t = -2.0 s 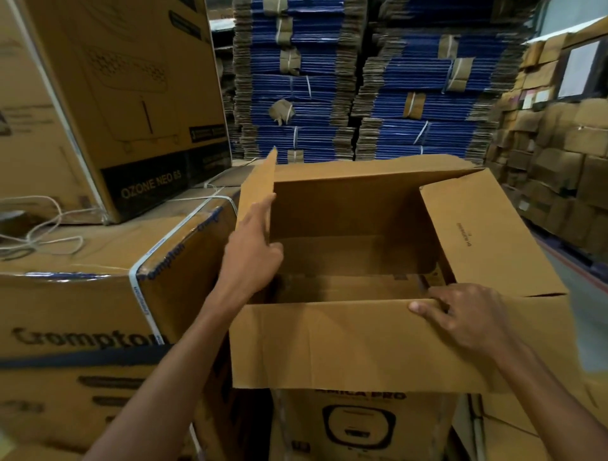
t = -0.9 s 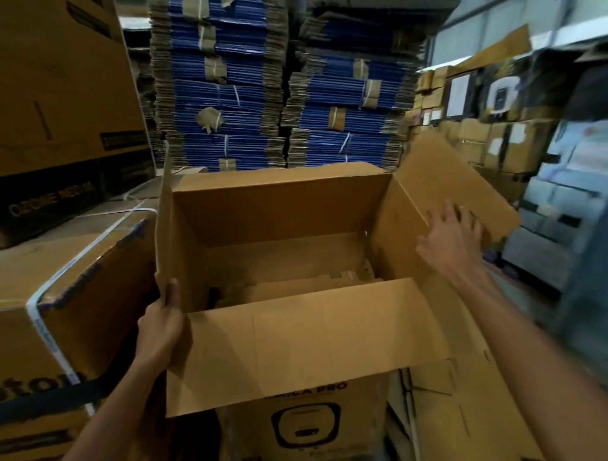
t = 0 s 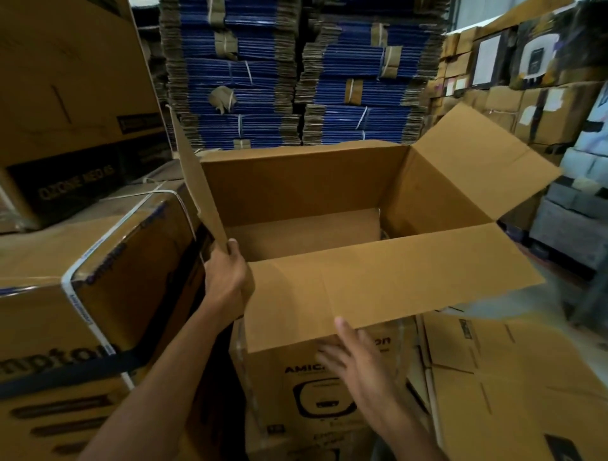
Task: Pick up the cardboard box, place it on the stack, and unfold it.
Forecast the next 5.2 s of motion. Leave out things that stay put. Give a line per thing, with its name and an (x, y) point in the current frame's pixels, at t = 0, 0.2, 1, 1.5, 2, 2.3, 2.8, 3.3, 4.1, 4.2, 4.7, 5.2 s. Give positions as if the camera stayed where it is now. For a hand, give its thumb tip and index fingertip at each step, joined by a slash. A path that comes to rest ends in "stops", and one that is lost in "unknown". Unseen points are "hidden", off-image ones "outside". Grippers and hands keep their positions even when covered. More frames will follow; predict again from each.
brown Crompton cardboard box: (333, 228) (333, 225) (301, 263) (283, 231) (312, 219) (353, 231) (491, 267) outside outside outside (579, 442) (579, 442)
left hand: (230, 235)/(230, 242) (239, 236)/(240, 251) (285, 274)/(286, 261) (245, 243)/(255, 240) (269, 225)/(256, 220) (294, 238)/(282, 231) (422, 269)/(425, 260) outside outside outside outside outside
right hand: (331, 316)/(337, 317) (349, 283)/(357, 270) (339, 172)/(343, 184) (270, 226)/(268, 256) (400, 248)/(385, 245) (421, 252)/(423, 241) outside outside outside outside outside outside

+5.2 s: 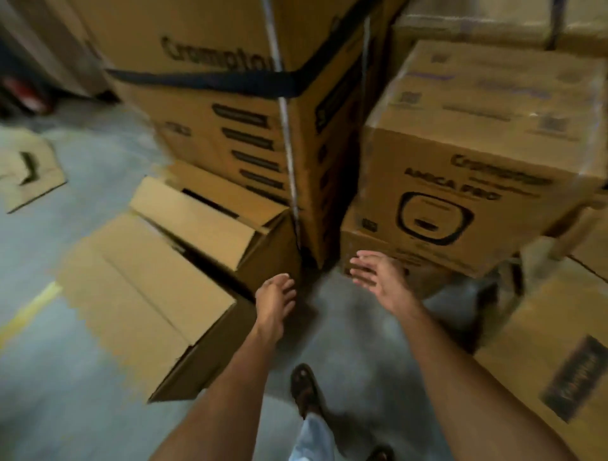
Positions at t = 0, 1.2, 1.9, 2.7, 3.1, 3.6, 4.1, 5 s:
Crompton ceiling fan cardboard box: (219, 221) (193, 189) (196, 190) hidden hidden outside outside outside
left hand: (284, 279)/(290, 276) (212, 219)/(200, 241) (174, 236)/(139, 257) unknown
right hand: (361, 261)/(356, 255) (243, 181)/(259, 178) (282, 147)/(305, 135) unknown

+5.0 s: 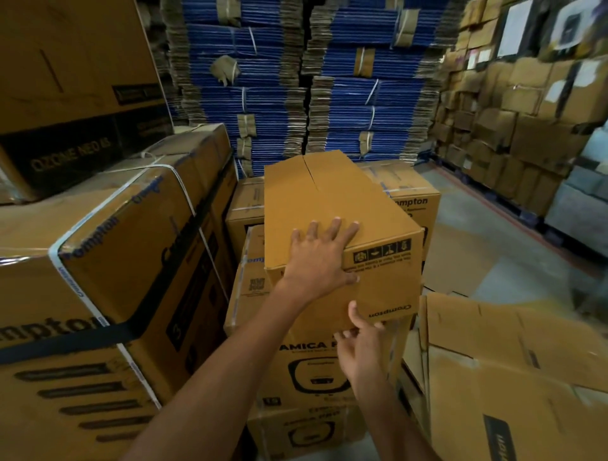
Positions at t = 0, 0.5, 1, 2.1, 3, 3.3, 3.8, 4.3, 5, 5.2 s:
Crompton ceiling fan cardboard box: (337, 228) (337, 197) (326, 240) (327, 237) (332, 238) (331, 235) (327, 232) (320, 227) (337, 242) (330, 241)
left hand: (361, 276)/(355, 218) (332, 227)/(289, 209) (340, 314)/(340, 316) (324, 233)/(323, 220) (354, 240)/(342, 235) (368, 250)/(348, 206) (370, 249)/(362, 189) (404, 254)/(366, 273) (336, 230)/(326, 226) (257, 195)/(268, 176)
right hand: (345, 304)/(365, 309) (374, 205)/(403, 157) (336, 279)/(313, 240) (334, 249)/(322, 238) (339, 213)/(334, 211) (346, 189)/(350, 190) (376, 180)/(372, 185) (336, 248)/(328, 230) (340, 285)/(341, 235) (339, 284)/(340, 236)

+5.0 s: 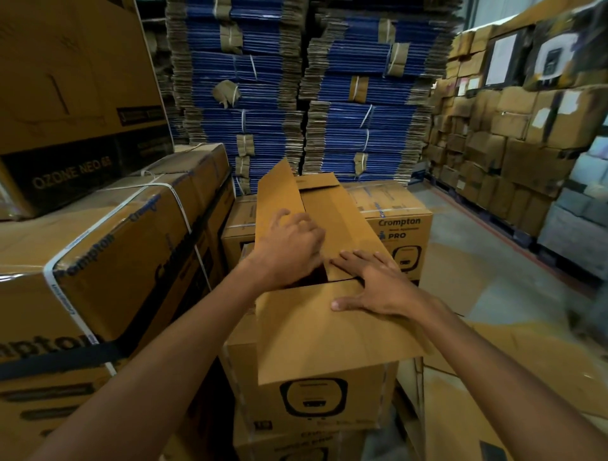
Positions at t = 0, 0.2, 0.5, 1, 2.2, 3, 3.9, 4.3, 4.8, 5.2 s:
Crompton ceiling fan cardboard box: (328, 261) (321, 261) (321, 262) (341, 250) (359, 242) (344, 246) (326, 222) (326, 224) (332, 227) (330, 220)
left hand: (326, 250)/(318, 246) (251, 215)/(262, 197) (253, 224)/(265, 207) (327, 211)/(328, 215) (261, 257)/(265, 258) (176, 240)/(188, 216) (215, 219)/(210, 189) (170, 219)/(194, 214) (216, 305)/(217, 289) (242, 305)/(214, 283)
right hand: (330, 304)/(332, 255) (329, 304)/(331, 255) (330, 301)/(332, 255) (321, 239)/(324, 243) (338, 289)/(347, 268) (339, 264)/(343, 236) (318, 173)/(314, 164) (377, 214)/(371, 214) (438, 306)/(453, 298) (424, 290)/(453, 270)

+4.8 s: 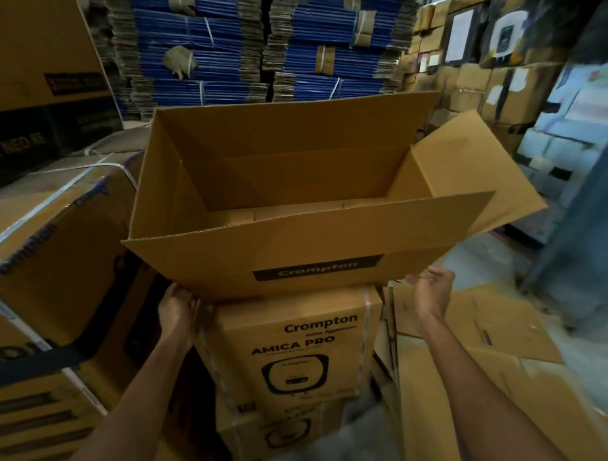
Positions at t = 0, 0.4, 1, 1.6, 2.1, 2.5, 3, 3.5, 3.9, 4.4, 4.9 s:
Crompton ceiling fan cardboard box: (309, 204) (306, 197) (298, 206) (295, 224) (296, 179) (311, 194) (306, 179) (294, 150) (297, 152) (295, 150) (315, 147)
left hand: (189, 294)/(187, 277) (218, 292)/(184, 271) (180, 216)/(151, 206) (190, 241)/(163, 226) (182, 169)/(162, 170) unknown
right hand: (414, 277)/(428, 268) (401, 263)/(427, 242) (407, 189)/(429, 177) (414, 208)/(418, 205) (389, 147)/(409, 158) (295, 254)/(280, 233) (308, 244)/(290, 233) (312, 212)/(290, 200) (319, 213)/(310, 191) (393, 185)/(402, 178) (378, 160)/(382, 169)

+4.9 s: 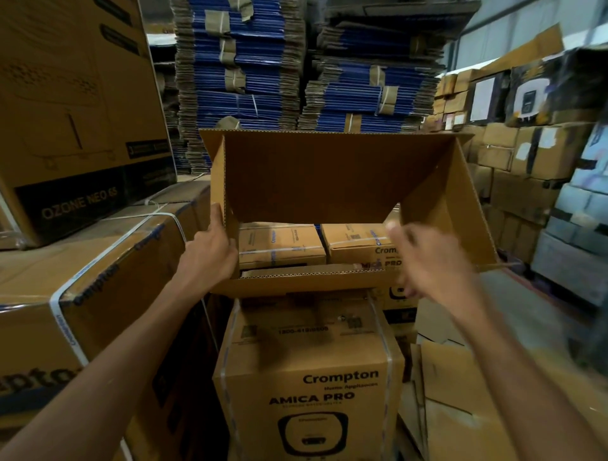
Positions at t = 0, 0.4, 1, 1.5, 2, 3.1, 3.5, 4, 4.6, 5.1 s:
Crompton ceiling fan cardboard box: (337, 209) (348, 202) (336, 263) (338, 230) (357, 282) (344, 329) (376, 342) (518, 380) outside outside
left hand: (232, 234)/(212, 198) (248, 237)/(242, 198) (370, 260)/(360, 244) (323, 246)/(324, 231) (309, 308)/(299, 301) (301, 386)/(305, 388) (340, 405)/(333, 398) (480, 454)/(472, 442) outside outside
right hand: (390, 225)/(396, 231) (360, 231)/(364, 243) (368, 194)/(376, 195) (360, 235)/(355, 235) (393, 302)/(385, 305) (391, 384)/(386, 389) (434, 404)/(430, 399) outside outside outside

